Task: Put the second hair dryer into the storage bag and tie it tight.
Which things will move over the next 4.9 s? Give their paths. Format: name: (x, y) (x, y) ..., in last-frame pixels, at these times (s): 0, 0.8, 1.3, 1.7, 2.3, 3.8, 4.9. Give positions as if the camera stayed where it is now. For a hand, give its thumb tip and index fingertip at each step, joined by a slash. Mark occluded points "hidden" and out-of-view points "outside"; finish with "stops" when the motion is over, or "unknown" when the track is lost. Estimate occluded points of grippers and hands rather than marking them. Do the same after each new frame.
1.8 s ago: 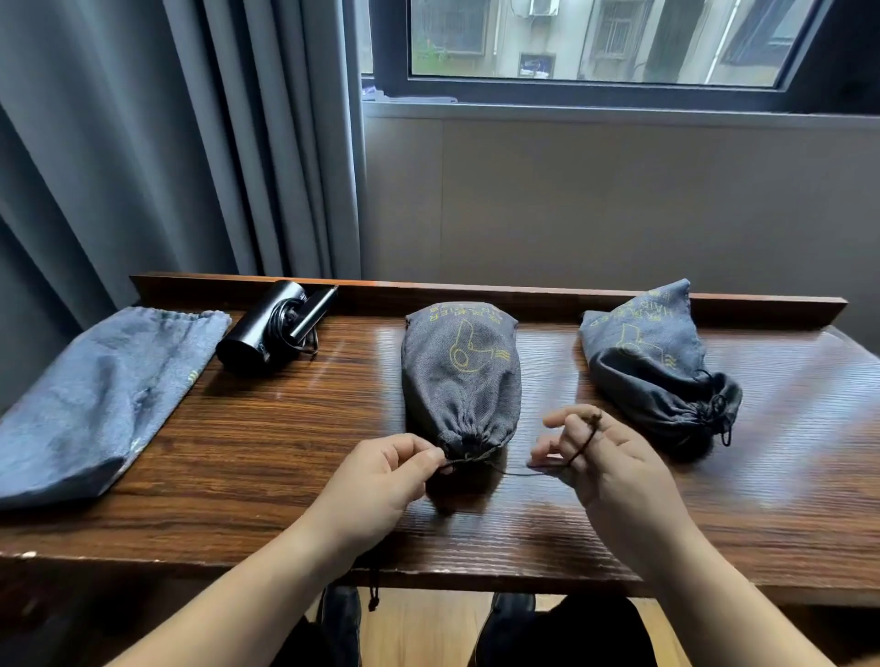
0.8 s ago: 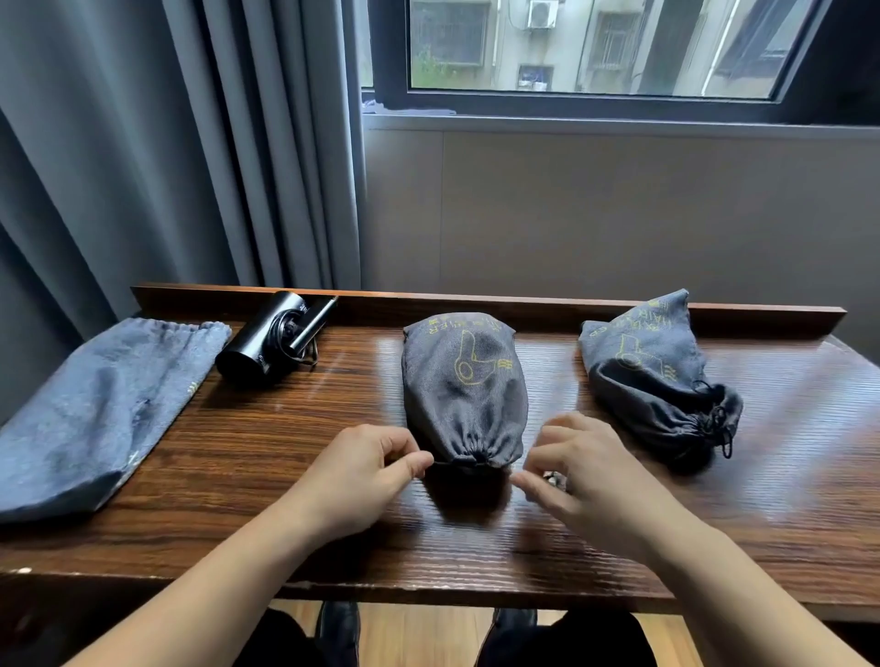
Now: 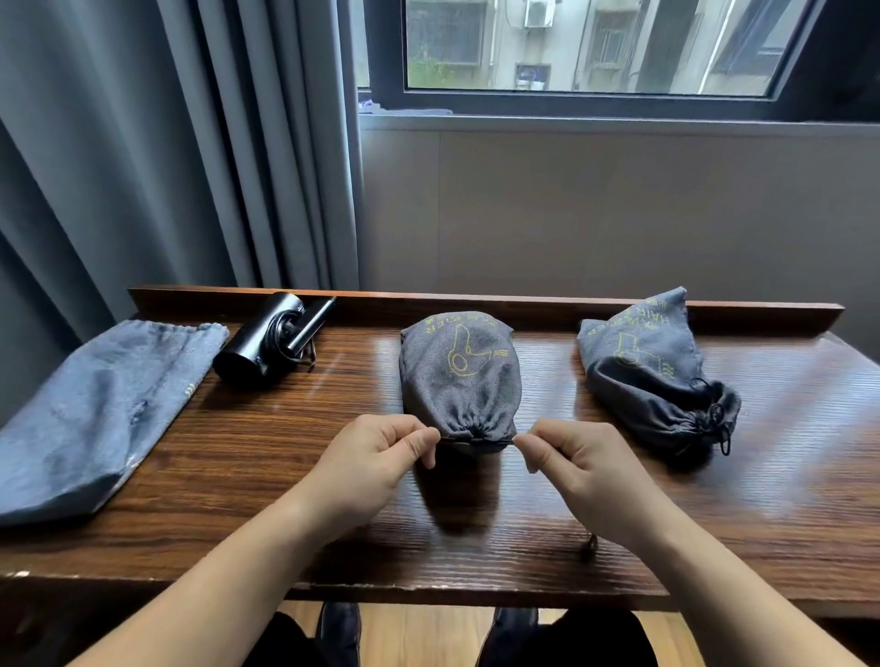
left hand: (434, 428)/(427, 466) (473, 462)/(464, 499) (474, 455)/(487, 468) (477, 461)/(478, 471) (468, 469)/(465, 479) (462, 474)/(462, 472) (420, 439)/(411, 458)
right hand: (517, 439)/(542, 474) (512, 443)/(525, 487) (460, 518)/(470, 542) (458, 523)/(501, 487) (498, 486)/(502, 502) (474, 465)/(464, 458) (518, 469)/(543, 509)

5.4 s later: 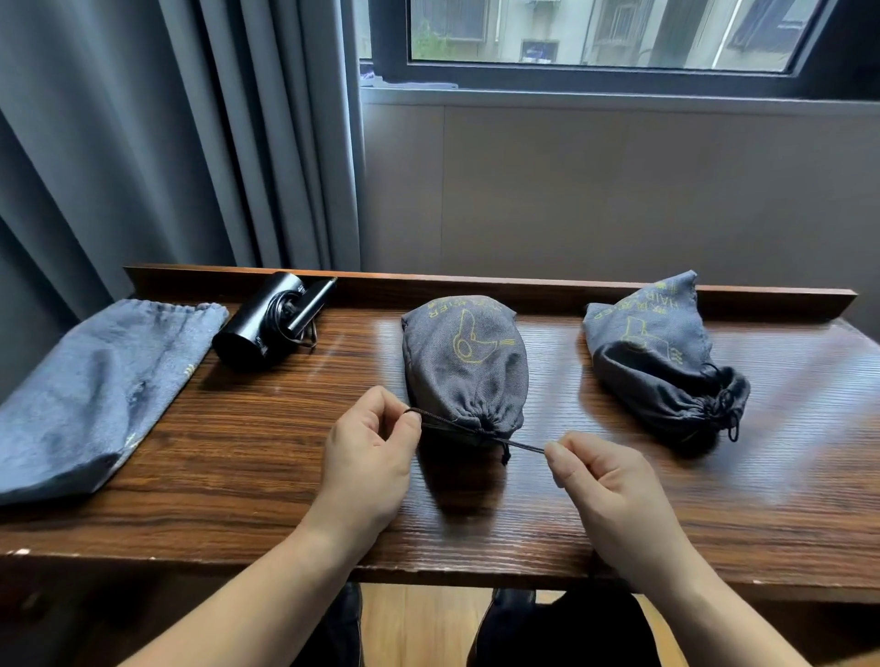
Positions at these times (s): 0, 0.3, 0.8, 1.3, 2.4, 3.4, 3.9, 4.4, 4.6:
left hand: (414, 406)/(405, 429) (456, 396)/(465, 398) (511, 449)/(527, 468) (479, 417)/(485, 411) (491, 441)/(469, 424) (476, 427)/(472, 412) (478, 419)/(482, 402) (478, 431)/(485, 426) (495, 454)/(480, 443)
right hand: (551, 452)/(580, 489) (534, 454)/(551, 480) (518, 416)/(533, 458) (494, 406)/(485, 393) (493, 435)/(496, 442) (487, 429)/(493, 438) (484, 438)/(487, 448) (488, 435)/(492, 435) (487, 432)/(490, 432)

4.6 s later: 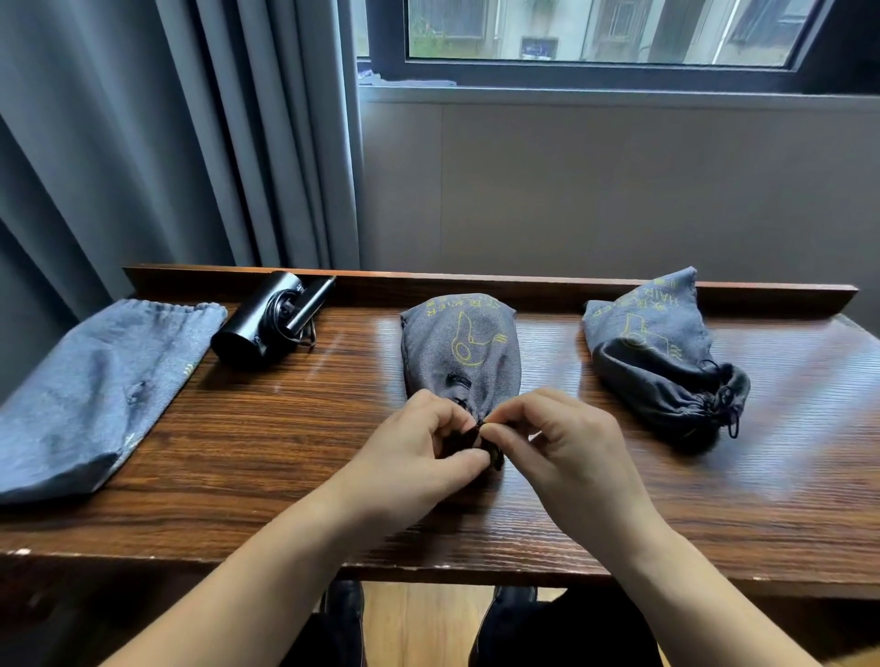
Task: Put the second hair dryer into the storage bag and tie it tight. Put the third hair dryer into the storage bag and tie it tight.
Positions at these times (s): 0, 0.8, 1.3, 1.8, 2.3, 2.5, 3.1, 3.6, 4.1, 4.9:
dark gray drawstring bag with yellow print: (462, 360) (461, 360) (457, 362) (458, 363) (459, 363) (460, 362) (460, 370) (513, 351) (570, 365) (570, 365)
black folded hair dryer: (270, 319) (270, 319) (270, 319) (270, 319) (270, 319) (270, 319) (270, 319) (270, 319) (267, 312) (361, 355)
left hand: (493, 452)/(478, 441) (420, 432)/(418, 446) (428, 423)/(439, 422) (444, 456)/(436, 445) (437, 432)/(443, 437) (439, 432)/(421, 446) (424, 410)/(430, 383) (381, 412)/(396, 395) (296, 338)/(280, 295) (286, 379)/(275, 331)
right hand: (485, 430)/(488, 430) (492, 424)/(499, 425) (494, 441)/(501, 445) (497, 440)/(501, 445) (494, 441)/(501, 445) (501, 434)/(505, 440) (481, 374)/(500, 392) (475, 373)/(463, 364) (430, 389)/(433, 340) (350, 376)/(373, 324)

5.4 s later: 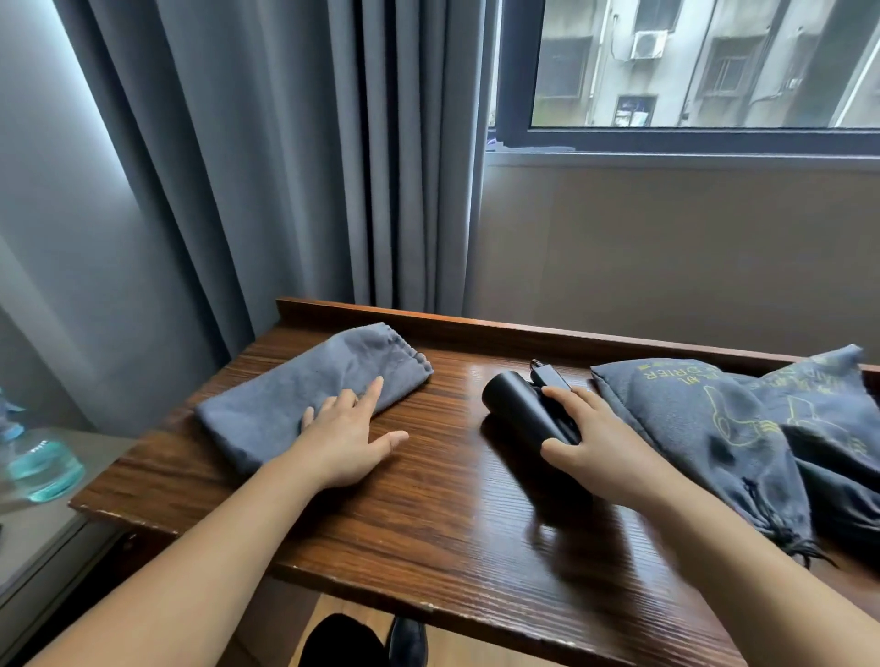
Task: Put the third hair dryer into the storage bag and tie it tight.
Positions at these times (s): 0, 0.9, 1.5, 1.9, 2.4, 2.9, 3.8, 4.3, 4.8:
blue-gray drawstring bag with yellow print: (309, 392) (393, 405) (399, 406) (391, 401) (393, 411) (392, 399) (404, 411) (415, 417) (405, 412)
black folded hair dryer: (539, 417) (583, 426) (583, 426) (583, 426) (583, 426) (583, 426) (583, 426) (577, 422) (549, 439)
left hand: (404, 428)/(378, 378) (397, 460)/(412, 452) (364, 382)/(323, 355) (457, 469)/(441, 432) (424, 471)/(400, 458) (368, 448)/(370, 424) (421, 437)/(408, 447) (450, 466)/(447, 440) (459, 464)/(445, 426)
right hand: (544, 444)/(540, 387) (466, 474)/(444, 445) (464, 439)/(472, 437) (486, 436)/(481, 387) (493, 419)/(468, 415) (499, 440)/(463, 424) (419, 510)/(422, 502) (552, 433)/(590, 379) (554, 414)/(588, 398)

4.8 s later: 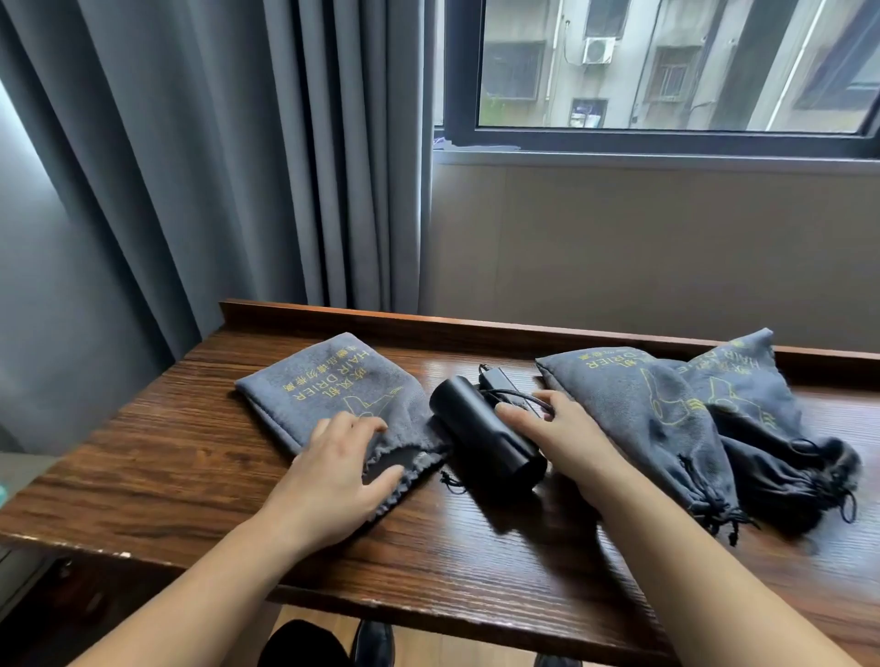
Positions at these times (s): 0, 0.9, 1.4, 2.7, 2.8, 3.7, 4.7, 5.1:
blue-gray drawstring bag with yellow print: (344, 410) (343, 416) (343, 416) (332, 412) (340, 412) (321, 419) (372, 417) (366, 422)
black folded hair dryer: (492, 429) (509, 432) (500, 425) (488, 396) (498, 408) (437, 469) hidden hidden
left hand: (402, 458)/(389, 422) (524, 443)/(483, 404) (507, 434)/(486, 401) (446, 416)/(440, 405) (421, 454)/(406, 417) (398, 423)/(397, 421) (402, 474)/(425, 450) (398, 522)/(399, 433)
right hand: (495, 404)/(531, 387) (528, 389)/(531, 396) (523, 372)/(497, 368) (480, 460)/(522, 366) (497, 475)/(528, 375) (434, 524)/(450, 420) (412, 485)/(445, 483) (476, 471)/(464, 427)

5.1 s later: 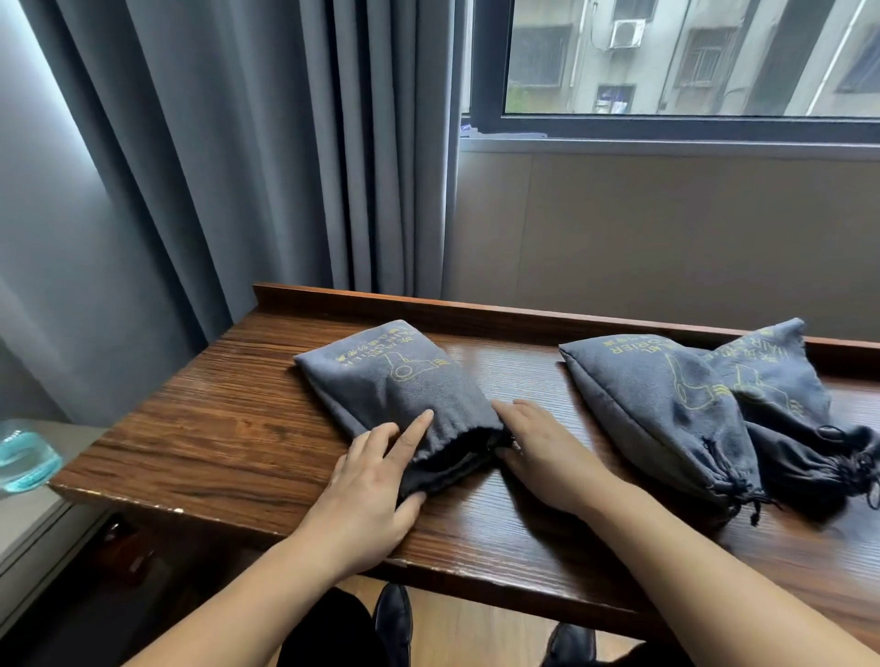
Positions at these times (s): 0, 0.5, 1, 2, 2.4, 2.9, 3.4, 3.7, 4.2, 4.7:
blue-gray drawstring bag with yellow print: (399, 396) (478, 394) (482, 402) (516, 387) (518, 325) (493, 388) (496, 399) (493, 402) (500, 416) (499, 427)
left hand: (427, 491)/(428, 408) (433, 471)/(461, 400) (513, 475)/(457, 461) (462, 415)/(427, 434) (427, 162)/(419, 204) (403, 254)/(395, 280) (378, 302)/(367, 332) (418, 356)/(428, 342) (503, 332)/(517, 334) (512, 328)/(520, 334)
right hand: (501, 448)/(489, 407) (552, 430)/(552, 441) (568, 398)/(572, 412) (592, 379)/(635, 420) (656, 173)/(677, 210) (613, 275)/(623, 303) (643, 306)/(652, 337) (563, 389)/(599, 411) (528, 343)/(532, 341) (475, 436)/(472, 399)

